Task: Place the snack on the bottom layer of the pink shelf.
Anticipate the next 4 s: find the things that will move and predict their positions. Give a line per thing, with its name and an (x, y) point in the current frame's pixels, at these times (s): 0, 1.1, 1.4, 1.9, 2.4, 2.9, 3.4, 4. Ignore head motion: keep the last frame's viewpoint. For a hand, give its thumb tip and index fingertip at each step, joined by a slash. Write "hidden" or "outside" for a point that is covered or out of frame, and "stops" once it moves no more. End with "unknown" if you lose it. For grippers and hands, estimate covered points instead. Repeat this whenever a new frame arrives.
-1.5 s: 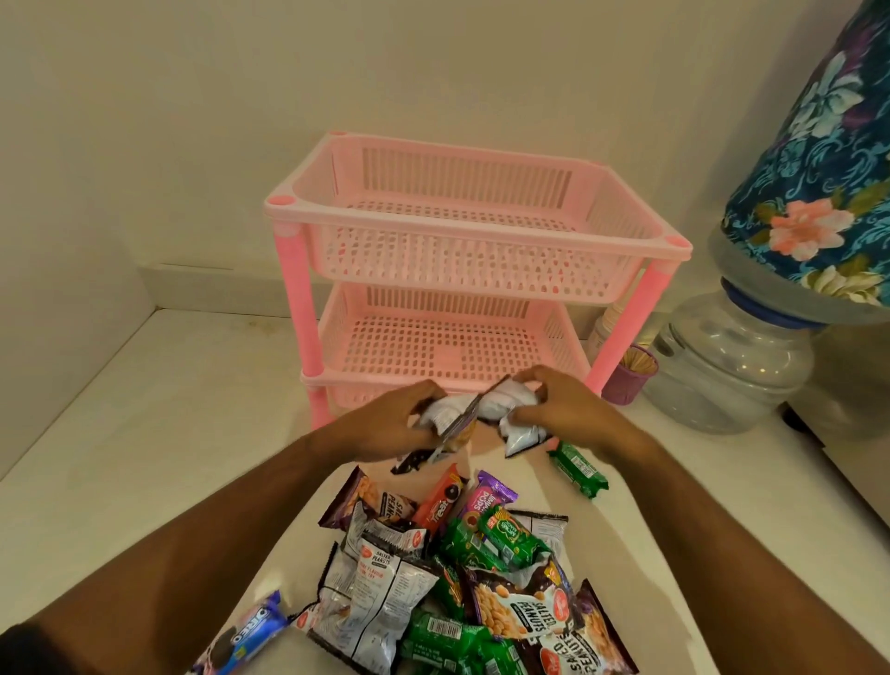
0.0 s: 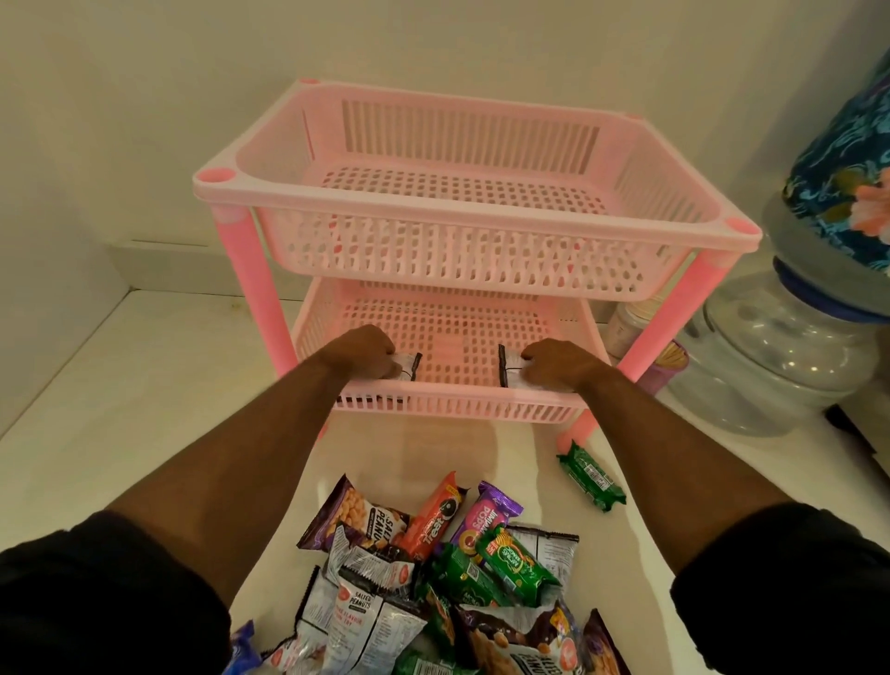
silver snack packet: (403, 367) (366, 374) stops
green biscuit packet: (516, 564) (516, 564) (516, 564) (525, 574) (533, 541) (470, 361) (471, 370) (463, 377)
green biscuit packet: (591, 477) (591, 477) (591, 477) (586, 477) (586, 476) (555, 382) (470, 313) (460, 356)
left hand: (396, 368)/(386, 357) (450, 387)/(453, 382) (471, 465)/(475, 460) (501, 564)/(539, 536) (505, 538)/(530, 507) (461, 374)/(461, 340) (455, 375)/(454, 353) (439, 376)/(443, 368)
right hand: (524, 375)/(523, 360) (548, 390)/(544, 382) (574, 454)/(574, 456) (594, 509)/(594, 483) (588, 497)/(608, 476) (559, 407)/(566, 373) (492, 333)/(482, 312) (475, 361)/(461, 349)

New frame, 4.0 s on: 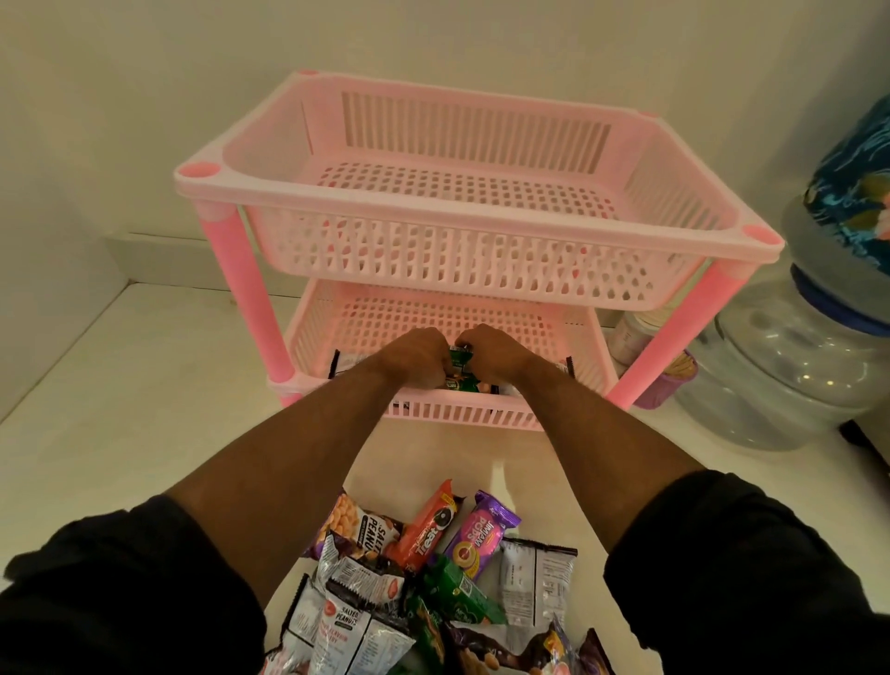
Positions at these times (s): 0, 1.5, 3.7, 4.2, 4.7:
orange biscuit packet: (427, 526) (439, 520) hidden (436, 334) (438, 320)
purple biscuit packet: (480, 533) (472, 545) hidden (465, 329) (472, 323)
left hand: (438, 380)/(442, 371) (433, 520)/(421, 501) unknown
right hand: (475, 365)/(462, 352) (496, 542)/(473, 523) unknown

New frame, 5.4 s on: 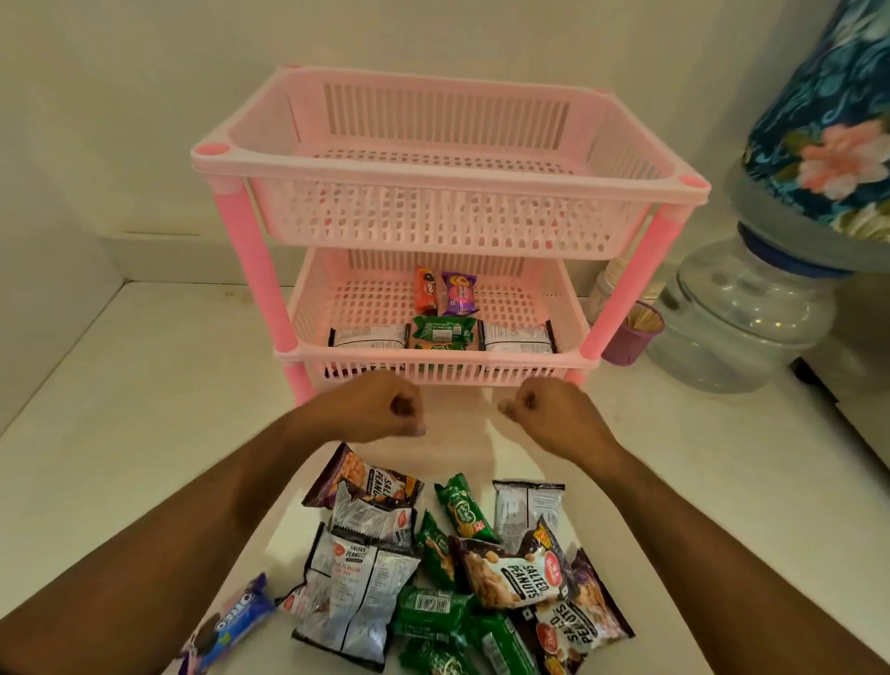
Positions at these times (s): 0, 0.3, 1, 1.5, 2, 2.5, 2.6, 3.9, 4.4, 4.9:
salted peanuts packet: (364, 480) (371, 490) (374, 482) (403, 411) (399, 273) (387, 281) (387, 283) (392, 295) (372, 298) (372, 298)
silver snack packet: (528, 508) (522, 513) (525, 490) (534, 409) (506, 297) (497, 293) (497, 293) (496, 295) (505, 297) (505, 297)
left hand: (419, 434)/(417, 432) (371, 479)/(380, 483) (358, 482)/(383, 463) (403, 411)/(411, 381) (388, 277)/(383, 281) (386, 286)/(378, 288) (386, 286)/(374, 285) (379, 306)/(380, 284) (396, 294)/(400, 271) (406, 363)/(412, 343)
right hand: (500, 408)/(525, 424) (505, 497)/(544, 498) (516, 502)/(540, 459) (514, 398)/(530, 372) (506, 286)/(519, 275) (504, 278)/(511, 273) (505, 280)/(510, 279) (510, 309)/(505, 282) (523, 304)/(514, 288) (523, 368)/(508, 356)

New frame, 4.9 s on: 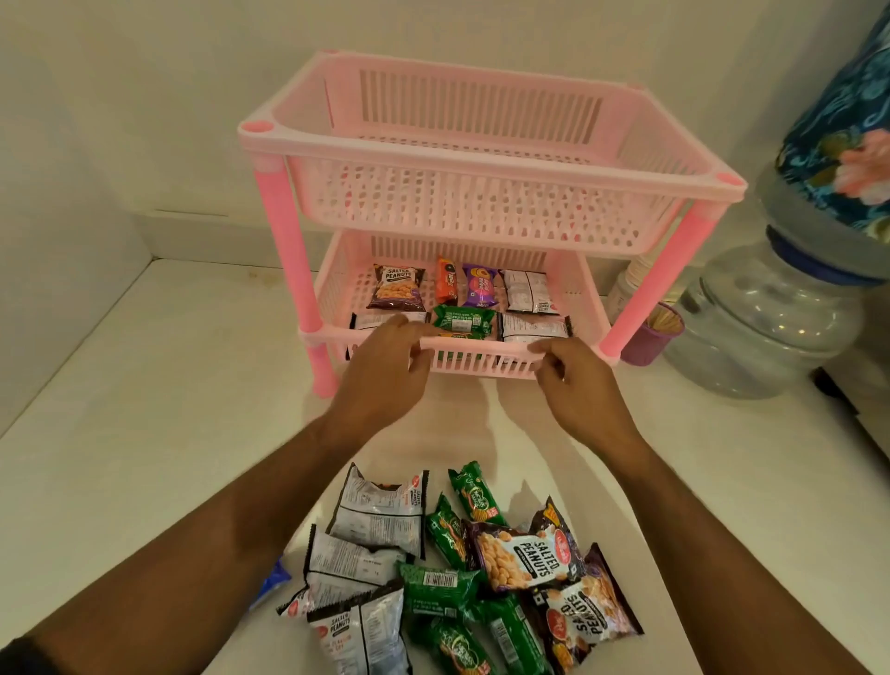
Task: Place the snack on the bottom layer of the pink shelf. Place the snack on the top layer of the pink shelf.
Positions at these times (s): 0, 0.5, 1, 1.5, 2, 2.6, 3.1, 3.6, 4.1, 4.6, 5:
silver snack packet: (380, 511) (380, 511) (402, 495) (387, 463) (431, 262) (409, 90) (398, 159) (388, 165) (374, 184) stops
salted peanuts packet: (526, 555) (526, 555) (511, 554) (522, 543) (580, 335) (615, 104) (594, 173) (594, 179) (598, 196) (594, 204) (594, 204)
left hand: (429, 348)/(435, 330) (407, 487)/(405, 481) (403, 512)/(409, 455) (379, 476)/(397, 427) (416, 282)/(442, 204) (406, 79)/(423, 35) (410, 166)/(427, 146) (423, 148)/(425, 146) (394, 189)/(407, 177) (424, 132)/(411, 124) (507, 138)/(483, 165)
right hand: (545, 359)/(529, 348) (508, 541)/(501, 506) (544, 661)/(499, 549) (562, 598)/(517, 526) (596, 358)/(572, 296) (627, 101)/(605, 62) (598, 175)/(578, 157) (578, 148)/(578, 151) (578, 208)/(566, 197) (587, 185)/(582, 174) (589, 103)/(591, 110)

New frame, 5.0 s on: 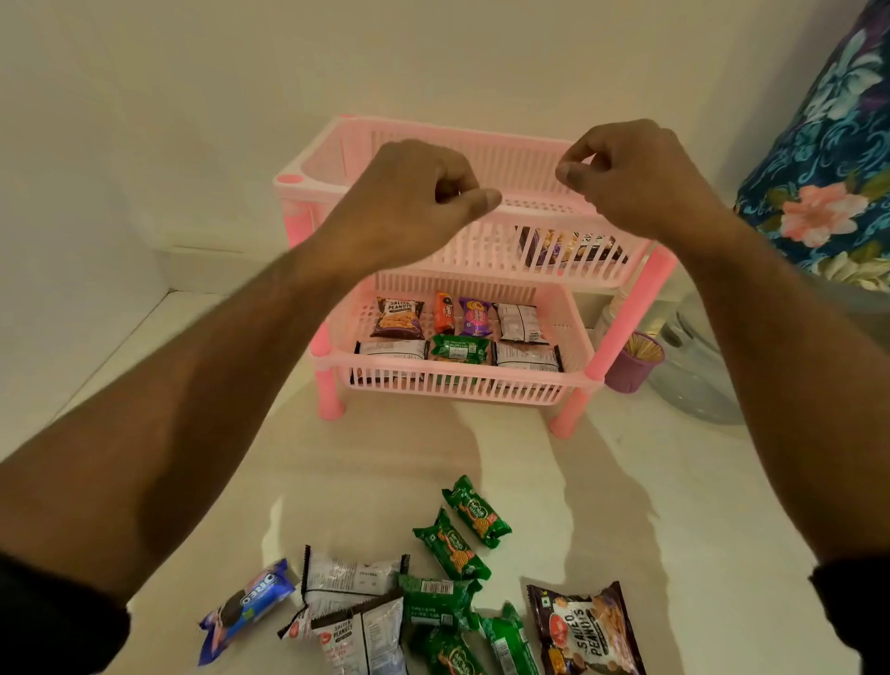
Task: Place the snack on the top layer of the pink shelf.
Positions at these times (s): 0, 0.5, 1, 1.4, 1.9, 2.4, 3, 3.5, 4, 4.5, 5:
green biscuit packet: (477, 511) (477, 511) (473, 504) (480, 482) (580, 217) (521, 97) (488, 209) (490, 246) (485, 231) stops
green biscuit packet: (452, 546) (452, 546) (460, 548) (469, 528) (520, 314) (514, 150) (479, 238) stops
left hand: (495, 190)/(475, 210) (472, 454)/(449, 465) (443, 556)/(469, 537) (448, 531)/(475, 510) (505, 324)/(515, 276) (497, 160)/(501, 138) (473, 226)/(472, 222) (462, 226)/(462, 222) (488, 160)/(480, 147) (477, 295)/(475, 289) (360, 454)/(360, 446)
right hand: (562, 163)/(564, 168) (492, 406)/(489, 405) (476, 507)/(480, 479) (486, 494)/(490, 487) (600, 226)/(584, 206) (534, 125)/(539, 109) (494, 212)/(489, 215) (490, 222)/(481, 220) (491, 192)/(488, 182) (533, 211)/(530, 200) (407, 464)/(402, 446)

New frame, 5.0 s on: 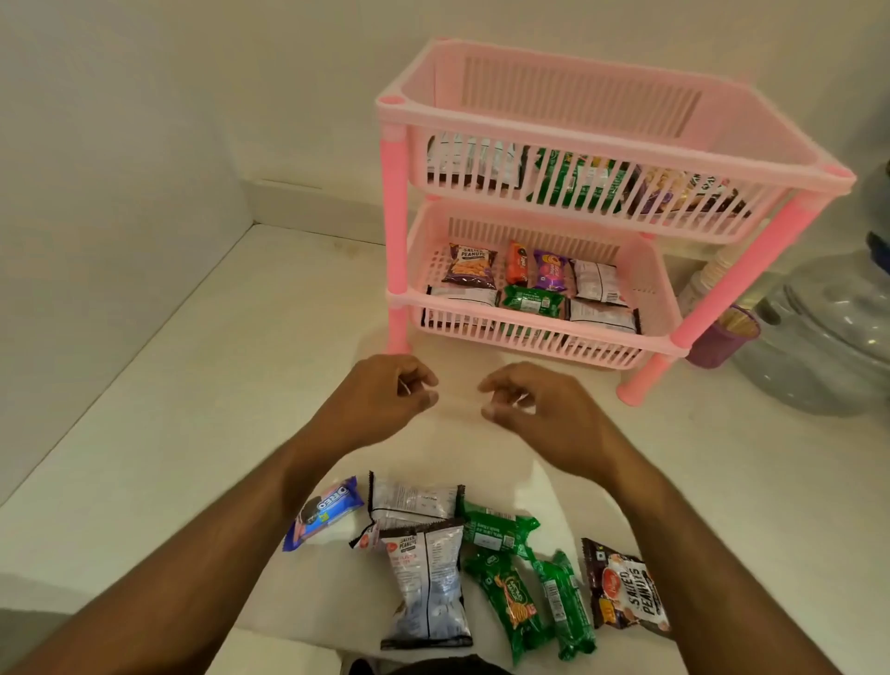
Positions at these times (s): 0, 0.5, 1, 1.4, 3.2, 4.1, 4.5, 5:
blue Oreo packet: (323, 512) (345, 485) (366, 459) (384, 431) (548, 125) (544, 141) (545, 140) (555, 130)
silver snack packet: (412, 504) (393, 506) (415, 465) (429, 431) (617, 122) (600, 134) (596, 132) (612, 131)
left hand: (435, 391)/(435, 384) (360, 489)/(381, 457) (369, 474)/(363, 432) (390, 430)/(385, 398) (565, 119)/(556, 105) (562, 131)/(551, 116) (563, 128)/(551, 107) (582, 78)/(578, 62)
right hand: (485, 405)/(479, 387) (401, 511)/(409, 476) (415, 458)/(419, 424) (430, 444)/(438, 395) (622, 105)/(635, 89) (591, 137)/(613, 138) (584, 137)/(605, 135) (637, 78)/(659, 99)

